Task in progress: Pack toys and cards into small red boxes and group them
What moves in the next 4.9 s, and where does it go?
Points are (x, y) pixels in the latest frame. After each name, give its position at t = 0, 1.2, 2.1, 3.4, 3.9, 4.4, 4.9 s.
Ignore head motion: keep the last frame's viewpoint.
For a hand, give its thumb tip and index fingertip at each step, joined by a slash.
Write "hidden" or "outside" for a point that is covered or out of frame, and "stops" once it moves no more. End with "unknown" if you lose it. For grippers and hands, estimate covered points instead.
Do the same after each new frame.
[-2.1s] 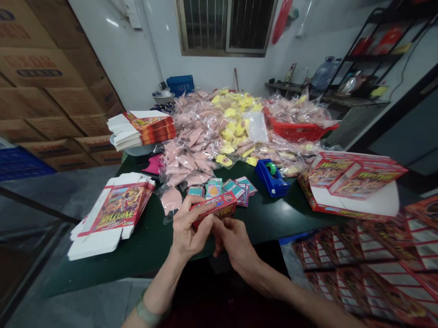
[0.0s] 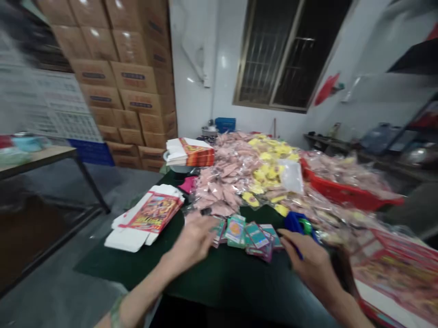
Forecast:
small red printed box: (152, 212) (187, 242) (232, 256) (241, 255) (244, 258) (248, 256) (243, 251)
left hand: (225, 242)/(232, 234) (184, 242)/(178, 220) (225, 261)/(221, 248) (223, 248)/(238, 243) (238, 247)/(245, 248) (243, 263)/(255, 248) (233, 249)/(237, 240)
right hand: (294, 240)/(289, 228) (182, 221)/(185, 227) (248, 256)/(260, 236) (265, 256)/(263, 250) (268, 254)/(262, 250) (275, 258)/(270, 251) (274, 258)/(277, 239)

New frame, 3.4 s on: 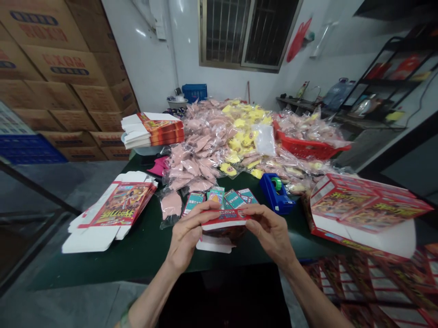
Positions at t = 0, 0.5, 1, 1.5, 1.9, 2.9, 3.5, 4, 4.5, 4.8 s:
small red printed box: (223, 226) (228, 229) (234, 226) (229, 221) (226, 223) (214, 221) (212, 225) (212, 227) (215, 223) (216, 222)
left hand: (202, 225)/(219, 216) (218, 221)/(226, 219) (225, 234)/(236, 218) (216, 222)/(219, 213) (216, 222)/(215, 211) (206, 218)/(209, 210) (208, 223)/(205, 211) (209, 225)/(205, 213) (208, 227)/(216, 220) (207, 226)/(219, 216)
right hand: (246, 222)/(244, 217) (249, 220)/(243, 217) (256, 222)/(251, 216) (256, 221)/(258, 204) (289, 192)/(290, 193) (284, 204)/(284, 204) (225, 227)/(246, 198) (221, 223)/(237, 206) (218, 223)/(233, 212) (217, 223)/(234, 206)

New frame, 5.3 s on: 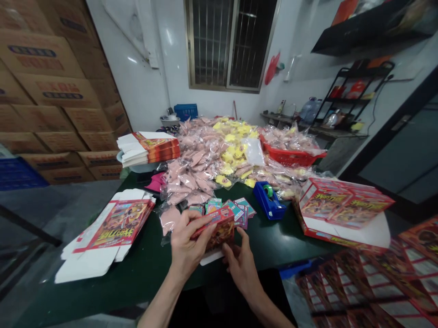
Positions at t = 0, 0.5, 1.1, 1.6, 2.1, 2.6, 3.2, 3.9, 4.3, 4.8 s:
small red printed box: (216, 230) (207, 227) (181, 246) (200, 240) (217, 232) (200, 241) (178, 249) (174, 246) (166, 247) (166, 249)
pink toy in clear bag: hidden hidden (207, 186) (238, 168) (229, 215) hidden hidden hidden hidden hidden
teal and orange cards: hidden hidden hidden hidden hidden hidden (232, 210) (232, 190) (214, 209) (213, 209)
left hand: (209, 225)/(210, 219) (191, 249)/(182, 224) (181, 246)/(174, 244) (202, 238)/(199, 230) (218, 242)/(214, 231) (205, 251)/(201, 237) (184, 253)/(175, 249) (179, 250)/(173, 248) (170, 252)/(165, 249) (170, 254)/(165, 250)
right hand: (226, 243)/(236, 229) (218, 222)/(209, 203) (206, 187)/(210, 188) (249, 166)/(250, 161) (241, 204)/(235, 207) (204, 251)/(198, 235) (242, 216)/(231, 214) (233, 201)/(225, 199) (215, 228)/(214, 217) (215, 218)/(220, 219)

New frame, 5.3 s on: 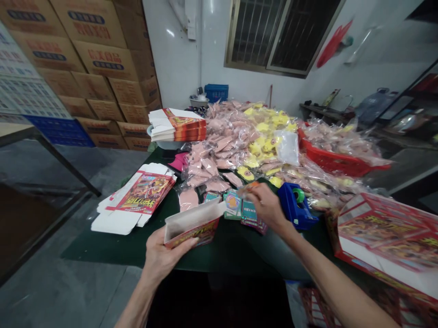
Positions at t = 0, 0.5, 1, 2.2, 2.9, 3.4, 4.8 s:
small red printed box: (194, 228) (218, 232) (216, 231) (218, 238) (216, 226) stops
teal and orange cards: (249, 190) (243, 210) (232, 210) hidden hidden hidden hidden
left hand: (194, 238)/(189, 228) (219, 242)/(216, 228) (217, 244)/(215, 228) (198, 224)/(201, 219) (194, 227)/(197, 225) (201, 221)/(206, 219) (214, 230)/(209, 220)
right hand: (250, 194)/(249, 194) (251, 217)/(238, 209) (245, 211)/(237, 203) (242, 228)/(239, 222) (237, 229)/(235, 221) (237, 223)/(231, 217) (316, 206)/(315, 209)

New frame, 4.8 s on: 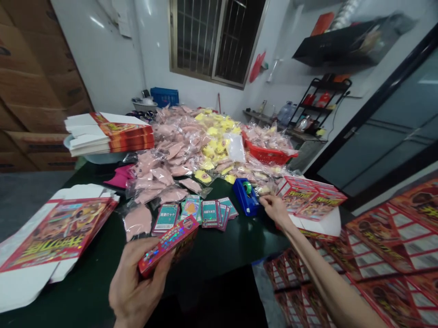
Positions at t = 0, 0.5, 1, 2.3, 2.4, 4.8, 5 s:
small red printed box: (171, 246) (171, 245) (171, 245) (169, 251) (171, 249) hidden (254, 253)
left hand: (168, 250)/(159, 241) (169, 250)/(161, 242) (168, 250)/(159, 241) (169, 257)/(163, 241) (168, 258)/(171, 242) unknown
right hand: (260, 195)/(261, 198) (257, 194)/(257, 194) (256, 206)/(255, 205) (172, 252)/(181, 270) (171, 251)/(182, 269) (227, 271)/(232, 228) (266, 272)/(258, 241)

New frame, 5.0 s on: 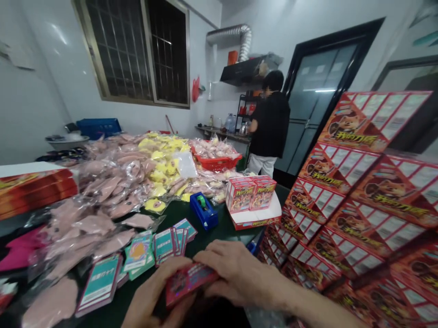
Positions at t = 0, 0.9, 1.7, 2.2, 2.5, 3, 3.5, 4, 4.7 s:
small red printed box: (192, 281) (267, 195) (255, 203) hidden hidden hidden hidden hidden (214, 231)
right hand: (206, 296)/(194, 266) (274, 194)/(268, 185) (255, 203)/(262, 183) (131, 265)/(123, 248) outside outside outside (64, 305)/(28, 296) (129, 288)/(115, 266)

